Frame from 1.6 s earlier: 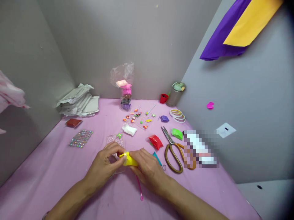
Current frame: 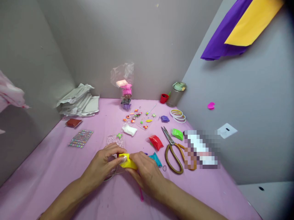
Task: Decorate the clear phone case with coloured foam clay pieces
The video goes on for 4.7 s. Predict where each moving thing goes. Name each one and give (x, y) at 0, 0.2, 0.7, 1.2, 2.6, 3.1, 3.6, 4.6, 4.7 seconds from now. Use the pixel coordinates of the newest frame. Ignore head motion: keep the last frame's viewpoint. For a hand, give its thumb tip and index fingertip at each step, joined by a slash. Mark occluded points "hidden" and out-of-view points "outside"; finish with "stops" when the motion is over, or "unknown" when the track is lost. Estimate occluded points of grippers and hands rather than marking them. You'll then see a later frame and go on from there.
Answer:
yellow clay packet: (128, 161) (127, 162) (129, 160) (129, 159) (129, 161) (131, 160) (132, 159) (136, 154) (138, 149)
left hand: (125, 156)/(128, 158) (126, 156)/(127, 160) (123, 153)/(126, 156) (121, 152)/(124, 154) (123, 156)/(120, 159) (124, 158)/(125, 156) (124, 160)/(128, 158) (128, 151)/(131, 154) (130, 143)/(131, 148)
right hand: (126, 168)/(128, 165) (125, 170)/(127, 166) (129, 166)/(128, 149) (129, 166)/(128, 149) (129, 167)/(127, 150) (131, 163)/(127, 151) (131, 162)/(128, 151) (136, 159)/(135, 141) (139, 154)/(138, 137)

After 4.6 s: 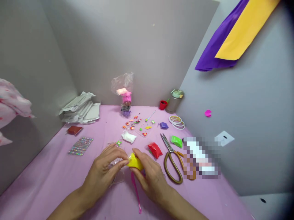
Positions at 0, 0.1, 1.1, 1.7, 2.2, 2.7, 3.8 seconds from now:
yellow clay packet: (135, 162) (137, 157) (150, 156) (161, 137) stops
clear plastic bag of clay packets: (126, 98) (126, 98) (126, 98) (126, 97) (125, 96) (118, 98) outside
brown clay packet: hidden hidden (127, 101) (127, 101) (127, 100) (121, 108) outside
left hand: (127, 160)/(129, 163) (128, 152)/(129, 157) (144, 148)/(141, 148) (125, 92)/(124, 89) (124, 87)/(123, 87) (113, 82)/(111, 86) outside
right hand: (134, 168)/(133, 150) (137, 163)/(136, 146) (149, 152)/(144, 143) (165, 131)/(160, 130) unknown

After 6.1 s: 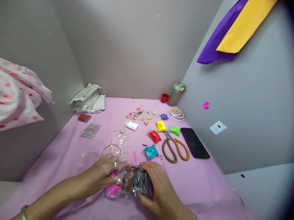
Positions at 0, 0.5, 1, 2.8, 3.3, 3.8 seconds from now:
clear plastic bag of clay packets: (125, 181) (118, 183) (117, 181) (119, 184) (116, 181) (105, 157)
brown clay packet: (128, 178) (120, 184) (119, 179) (106, 154) (83, 152) (47, 150)
right hand: (144, 191)/(140, 169) (127, 195)/(129, 173) (136, 196)/(134, 170) (113, 170)/(113, 146) (106, 162)/(114, 136) (115, 134)/(117, 138)

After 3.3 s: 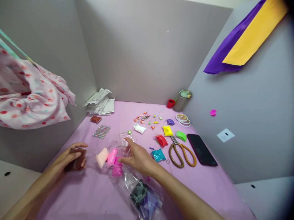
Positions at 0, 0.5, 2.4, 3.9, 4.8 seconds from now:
clear plastic bag of clay packets: (129, 177) (128, 154) (123, 103) (131, 103) (131, 103)
brown clay packet: (100, 149) (75, 144) (113, 113) (139, 141) (130, 140)
right hand: (118, 161)/(124, 137) (129, 134)/(130, 138) (117, 101)/(115, 102) (140, 146)/(138, 139) (138, 117)/(138, 116)

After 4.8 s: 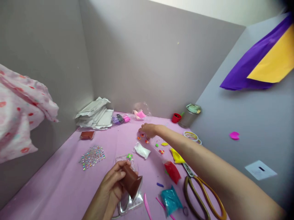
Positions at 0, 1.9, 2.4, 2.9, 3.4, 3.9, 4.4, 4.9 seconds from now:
brown clay packet: (131, 180) hidden hidden (137, 177) (151, 187) (151, 190) (152, 191) (145, 192)
clear packet of colourful charms: (143, 136) (160, 110) stops
right hand: (140, 134)/(140, 132) (160, 112)/(161, 113) (159, 112)/(160, 112) unknown

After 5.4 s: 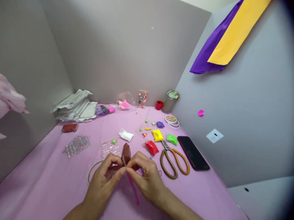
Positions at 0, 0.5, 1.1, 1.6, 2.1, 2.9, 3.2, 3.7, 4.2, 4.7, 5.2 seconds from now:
brown clay packet: (126, 154) (127, 154) (127, 161) (133, 160) (132, 162) (123, 159) (125, 157) (125, 161) (128, 170) stops
left hand: (125, 165)/(123, 170) (126, 166)/(124, 173) (122, 163)/(118, 175) (123, 162)/(124, 168) (123, 165)/(119, 174) (126, 169)/(125, 177) (125, 167)/(123, 176) (118, 167)/(117, 176) (119, 163)/(114, 168) (116, 163)/(122, 162) (118, 167)/(122, 165)
right hand: (125, 168)/(128, 175) (127, 168)/(124, 173) (128, 166)/(130, 166) (129, 166)/(130, 155) (126, 168)/(128, 156) (129, 166)/(128, 172) (129, 167)/(130, 175) (132, 167)/(132, 172) (123, 187)/(121, 161) (126, 177)/(123, 165) (125, 180)/(121, 168)

